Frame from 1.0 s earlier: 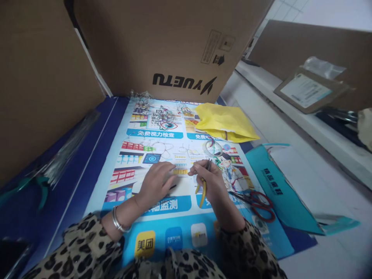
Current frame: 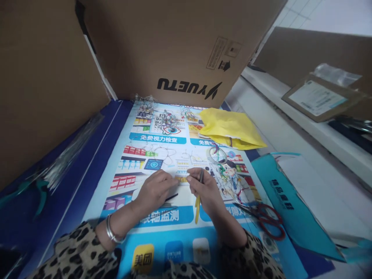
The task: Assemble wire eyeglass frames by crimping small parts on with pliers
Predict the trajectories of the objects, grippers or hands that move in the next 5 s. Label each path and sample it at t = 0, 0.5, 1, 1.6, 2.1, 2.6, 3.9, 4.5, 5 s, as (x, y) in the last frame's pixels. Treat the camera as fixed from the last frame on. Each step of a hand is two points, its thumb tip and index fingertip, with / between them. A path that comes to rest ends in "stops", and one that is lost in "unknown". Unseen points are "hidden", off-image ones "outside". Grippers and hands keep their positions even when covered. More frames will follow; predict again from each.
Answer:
yellow-handled pliers: (199, 189) (197, 190) (193, 193) (190, 194) (204, 202) (209, 212) (199, 177) (183, 188) (185, 190)
thin wire eyeglass frame: (182, 177) (179, 181) (178, 185) (176, 187) (171, 171) (173, 171) (166, 186) (163, 192) (161, 197)
left hand: (172, 184)/(180, 182) (175, 182)/(176, 182) (178, 185)/(174, 184) (176, 181)/(173, 185) (165, 170)/(164, 175) (169, 171)/(171, 176) (160, 188)/(164, 189) (150, 204)/(149, 206) (148, 204)/(155, 204)
right hand: (188, 176)/(189, 173) (184, 181)/(187, 184) (181, 181)/(183, 184) (180, 183)/(182, 185) (193, 195)/(190, 198) (200, 203)/(197, 207) (197, 180)/(196, 182) (181, 197)/(181, 190) (182, 194)/(181, 193)

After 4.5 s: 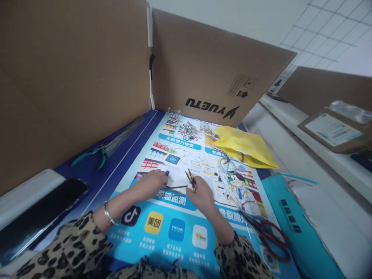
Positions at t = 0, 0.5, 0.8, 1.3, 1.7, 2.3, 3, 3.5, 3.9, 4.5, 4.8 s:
yellow-handled pliers: (192, 182) (195, 182) (186, 190) (186, 188) (185, 177) (189, 161) (192, 138) stops
thin wire eyeglass frame: (178, 178) (175, 181) (173, 183) (175, 182) (177, 171) (179, 158) (184, 136) (186, 138) stops
left hand: (166, 185)/(165, 188) (165, 183)/(169, 186) (166, 185)/(169, 189) (173, 188)/(172, 187) (172, 177)/(171, 179) (176, 158)/(178, 162) (183, 136)/(181, 137) (185, 137)/(182, 138) (186, 137)/(183, 139) (186, 137)/(183, 138) (187, 137)/(186, 139)
right hand: (190, 189)/(191, 184) (191, 184)/(191, 185) (181, 191)/(181, 192) (183, 192)/(186, 196) (183, 186)/(183, 186) (184, 169)/(184, 167) (186, 139)/(188, 140) stops

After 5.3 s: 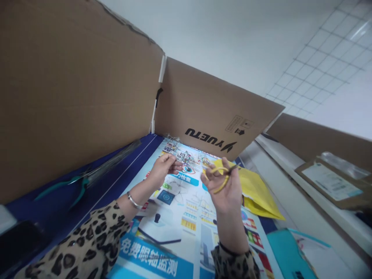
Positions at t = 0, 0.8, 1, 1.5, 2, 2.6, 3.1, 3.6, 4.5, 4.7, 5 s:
yellow-handled pliers: (223, 174) (197, 179) (195, 177) (192, 178) (191, 178) (191, 178) stops
thin wire eyeglass frame: (180, 164) (180, 166) (181, 168) stops
left hand: (178, 156)/(176, 160) (179, 154)/(177, 160) (181, 156)/(178, 164) (182, 160)/(180, 168) (183, 161)/(179, 168) (182, 162)/(179, 169) (184, 163)/(180, 170) (183, 163)/(180, 170) (182, 162)/(179, 168) stops
right hand: (229, 166)/(220, 162) (200, 176)/(199, 173) (200, 174)/(199, 170) (198, 174)/(197, 171) (196, 174)/(196, 172) (193, 174)/(196, 173) (193, 174)/(197, 173) (193, 173)/(197, 173) (192, 173)/(195, 176) (193, 174)/(194, 179) (193, 180)/(193, 182)

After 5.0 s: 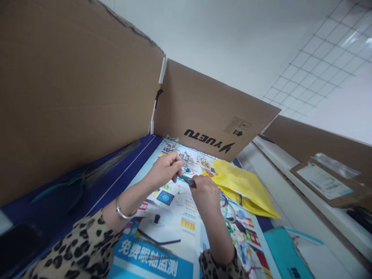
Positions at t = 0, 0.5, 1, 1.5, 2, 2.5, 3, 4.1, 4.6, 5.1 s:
yellow-handled pliers: (191, 182) (190, 184) (191, 186) (192, 184) (191, 181) (191, 182) (189, 183) (188, 183) (185, 185) (186, 190)
thin wire eyeglass frame: (181, 170) (182, 171) (183, 173) (178, 169) (178, 173) (178, 174) (177, 175) (176, 174) (178, 175) (180, 181)
left hand: (184, 162)/(181, 168) (185, 165)/(182, 170) (185, 168)/(184, 174) (178, 165)/(175, 170) (181, 166)/(177, 171) (183, 169)/(178, 173) (184, 170)/(179, 174) (182, 170)/(178, 174) (180, 169)/(178, 173) (179, 176)/(179, 181)
right hand: (193, 181)/(193, 183) (184, 185)/(188, 191) (185, 189)/(190, 197) (188, 184)/(190, 187) (192, 177)/(194, 174) (191, 177)/(193, 175) (190, 177)/(192, 178) (189, 177)/(191, 178) (189, 186)/(189, 187) (182, 192)/(186, 196)

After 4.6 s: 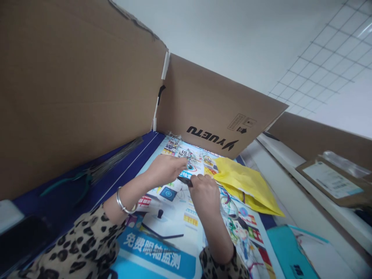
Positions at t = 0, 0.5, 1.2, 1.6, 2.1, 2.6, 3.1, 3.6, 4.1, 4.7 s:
yellow-handled pliers: (188, 181) (189, 187) (190, 196) (189, 193) (187, 196) (198, 197) (199, 200) stops
thin wire eyeglass frame: (181, 171) (183, 177) (181, 181) (183, 183) (184, 185) (181, 176) (180, 179) hidden hidden hidden
left hand: (184, 166)/(182, 170) (183, 173)/(183, 178) (179, 175)/(178, 177) (183, 181)/(182, 181) (184, 184)/(183, 187) (178, 172)/(178, 173) (177, 179)/(177, 178) (176, 178)/(176, 179) (177, 180)/(177, 180) (176, 182)/(178, 182)
right hand: (192, 183)/(192, 184) (185, 189)/(189, 193) (186, 194)/(188, 199) (187, 193)/(188, 196) (186, 197)/(188, 200) (195, 196)/(194, 196) (198, 199)/(196, 198) stops

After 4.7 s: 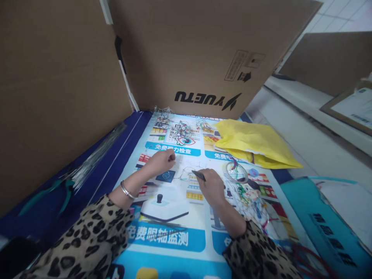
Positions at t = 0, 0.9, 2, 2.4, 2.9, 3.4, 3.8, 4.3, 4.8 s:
thin wire eyeglass frame: (182, 166) (179, 173) (175, 185) (176, 188) (175, 191) (173, 189) (176, 189) stops
left hand: (171, 162)/(173, 161) (172, 170)/(174, 169) (164, 183)/(160, 186) (166, 181)/(164, 185) (164, 184)/(163, 187) (163, 182)/(163, 186) (166, 181)/(165, 186) stops

